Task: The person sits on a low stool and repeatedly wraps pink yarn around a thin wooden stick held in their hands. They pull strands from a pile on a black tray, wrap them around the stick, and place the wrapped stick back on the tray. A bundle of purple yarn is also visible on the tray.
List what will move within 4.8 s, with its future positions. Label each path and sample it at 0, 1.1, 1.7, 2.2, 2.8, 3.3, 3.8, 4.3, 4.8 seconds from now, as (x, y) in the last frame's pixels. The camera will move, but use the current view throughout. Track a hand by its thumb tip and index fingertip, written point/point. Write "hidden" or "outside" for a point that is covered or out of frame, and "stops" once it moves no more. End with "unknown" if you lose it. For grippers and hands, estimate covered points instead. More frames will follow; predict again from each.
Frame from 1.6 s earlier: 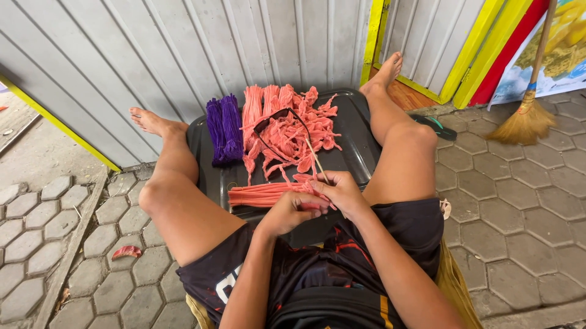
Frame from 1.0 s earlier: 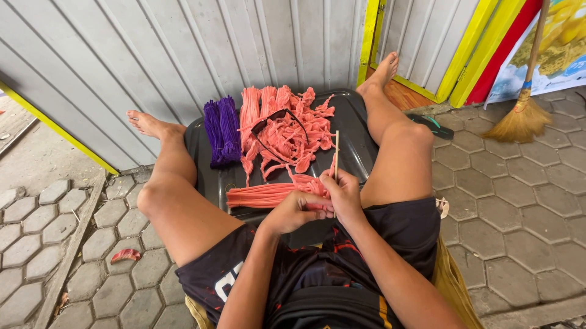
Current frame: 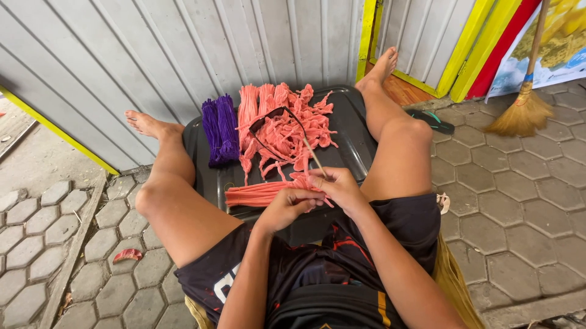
thin wooden stick: (318, 164) (302, 174) (304, 173) (335, 175) (332, 176) (335, 173) (326, 162) (301, 185) (310, 175)
pink pipe-cleaner petal: (314, 190) (310, 202) (314, 215) (306, 177) (294, 177) (290, 177) (275, 182) (286, 182) (287, 175)
left hand: (316, 205)/(327, 197) (321, 218)/(332, 212) (322, 196)/(334, 217) (297, 188)/(308, 175) (298, 176)/(296, 171) (294, 175)/(292, 171) (291, 180)/(290, 176) (299, 183)/(296, 181) (300, 179)/(299, 183)
right hand: (309, 179)/(309, 174) (301, 190)/(300, 189) (299, 191)/(301, 192) (310, 174)/(310, 177) (303, 173)/(305, 172) (306, 173)/(309, 167) (311, 174)/(313, 166) (297, 193)/(298, 199) (294, 188)/(293, 194)

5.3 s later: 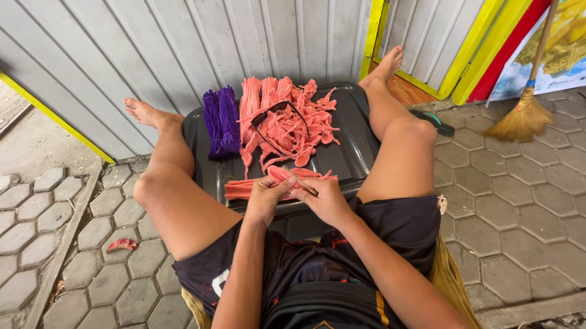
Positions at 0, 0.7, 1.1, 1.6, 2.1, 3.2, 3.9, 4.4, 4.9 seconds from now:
thin wooden stick: (301, 183) (305, 180) (319, 171) (322, 188) (323, 184) (302, 175) (311, 171) (304, 175) (322, 160)
pink pipe-cleaner petal: (284, 177) (286, 179) (294, 175) (296, 184) (291, 182) (287, 179) (302, 171) stops
left hand: (299, 178)/(295, 180) (279, 169)/(281, 169) (277, 172)/(281, 164) (301, 187)/(303, 176) (301, 183)/(297, 183) (296, 177)/(293, 175) (304, 176)/(313, 183) (302, 179)/(308, 183) (301, 178)/(307, 184)
right hand: (294, 192)/(298, 199) (304, 188)/(311, 198) (310, 181)/(315, 191) (309, 188)/(309, 199) (303, 186)/(304, 197) (296, 192)/(298, 199) (299, 184)/(305, 198) (301, 190)/(304, 201) (304, 176)/(304, 173)

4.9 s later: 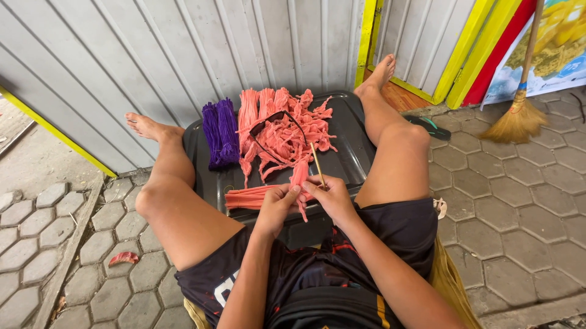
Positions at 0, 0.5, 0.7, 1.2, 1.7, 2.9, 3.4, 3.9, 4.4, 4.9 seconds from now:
thin wooden stick: (318, 166) (324, 168) (321, 170) (323, 168) (321, 181) (333, 174) (341, 170) (336, 161) (337, 172) (340, 173)
pink pipe-cleaner petal: (300, 179) (304, 179) (304, 178) (302, 177) (304, 176) (308, 179) (308, 186) stops
left hand: (298, 185)/(305, 190) (302, 186)/(307, 193) (299, 186)/(305, 195) (299, 186)/(305, 199) (301, 186)/(305, 198) (295, 184)/(297, 199) (294, 188)/(298, 204) (298, 190)/(299, 203) (300, 187)/(301, 201) (296, 189)/(300, 206)
right hand: (301, 182)/(301, 179) (307, 182)/(310, 185) (306, 183)/(310, 187) (303, 183)/(306, 185) (299, 186)/(301, 184) (316, 172)/(316, 176) (322, 176)/(319, 168) (324, 176)/(322, 174) (327, 169)/(323, 171) (321, 176)/(316, 167)

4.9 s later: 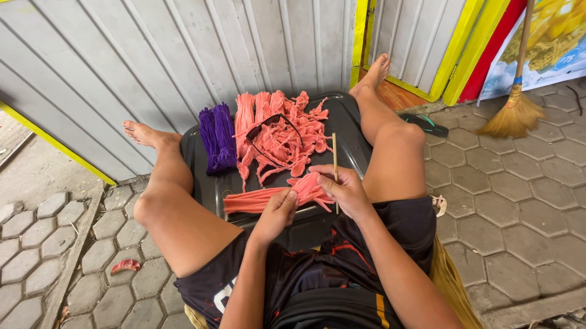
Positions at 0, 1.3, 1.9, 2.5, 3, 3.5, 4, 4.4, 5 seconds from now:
thin wooden stick: (336, 173) (310, 171) (316, 173) (309, 174) (318, 193) (322, 190) (322, 199) (326, 191) (325, 187)
pink pipe-cleaner petal: (308, 186) (292, 172) (300, 174) (296, 173) (301, 182) (307, 183) (298, 205) (285, 198) (282, 195)
left hand: (293, 190)/(298, 207) (282, 186)/(289, 195) (300, 189)/(307, 202) (297, 188)/(306, 198) (297, 194)/(301, 206) (297, 192)/(305, 207) (306, 212)/(303, 211) (301, 201)/(297, 197) (295, 194)/(292, 189)
right hand: (317, 177)/(312, 168) (304, 180)/(301, 178) (301, 184)/(302, 183) (302, 185)/(301, 184) (298, 198)/(299, 198) (300, 196)/(299, 194) (298, 220)/(298, 215) (303, 201)/(299, 201) (299, 194)/(297, 186)

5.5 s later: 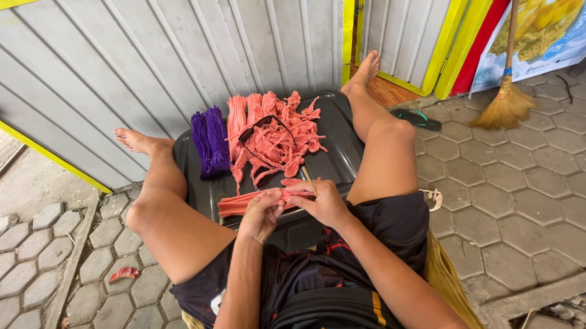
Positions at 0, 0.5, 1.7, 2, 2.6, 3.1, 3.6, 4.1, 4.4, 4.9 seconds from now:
thin wooden stick: (311, 185) (310, 186) (314, 191) (315, 191) (317, 190) (318, 184) (312, 183) (317, 187) (321, 177) (329, 176)
pink pipe-cleaner petal: (287, 196) (279, 195) (270, 195) (263, 191) (266, 190) (287, 197) (273, 190) (279, 184) (279, 186) (277, 189)
left hand: (281, 192)/(281, 189) (281, 194)/(279, 187) (279, 194)/(277, 197) (269, 188)/(268, 192) (270, 186)/(270, 188) (290, 200)/(286, 205) (285, 190)/(281, 196) (285, 181)/(286, 185) (287, 183)/(288, 186) (296, 196)/(293, 194)
right hand: (285, 200)/(284, 190) (289, 195)/(286, 192) (289, 197)/(286, 190) (288, 197)/(288, 189) (293, 189)/(293, 190) (295, 182)/(299, 187) (290, 189)/(288, 185) (288, 185)/(287, 181) (292, 184)/(294, 181) (303, 172)/(301, 175)

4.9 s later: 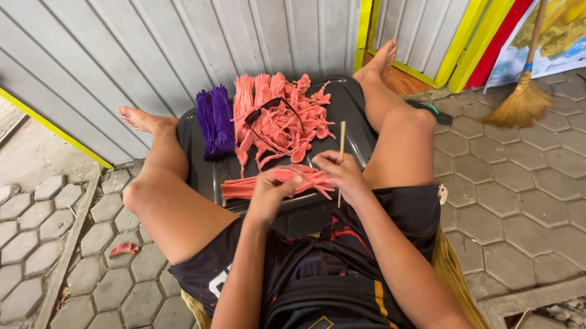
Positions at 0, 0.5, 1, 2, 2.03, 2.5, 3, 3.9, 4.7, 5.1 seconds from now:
thin wooden stick: (341, 164) (318, 172) (292, 171) (313, 163) (312, 159) (315, 155) (305, 150) (292, 146) (273, 168) (313, 139)
pink pipe-cleaner petal: (286, 175) (276, 175) (273, 164) (279, 166) (278, 164) (280, 159) (275, 158) (299, 147) stops
single pink pipe cleaner: hidden hidden hidden hidden hidden hidden hidden (264, 169) (273, 178) (275, 198)
left hand: (306, 183)/(303, 181) (296, 179)/(293, 174) (287, 164)/(281, 167) (265, 155)/(276, 166) (263, 154)/(274, 165) (260, 149)/(270, 164) (259, 151)/(265, 161) (282, 186)/(287, 177) (237, 153)/(245, 142) (263, 148)/(275, 152)
right hand: (314, 159)/(312, 162) (296, 176)/(293, 173) (291, 170)/(289, 172) (290, 171)/(289, 165) (290, 169)/(290, 163) (293, 164)/(293, 159) (288, 160)/(287, 154) (289, 166)/(289, 165) (278, 184)/(276, 183) (291, 153)/(289, 146)

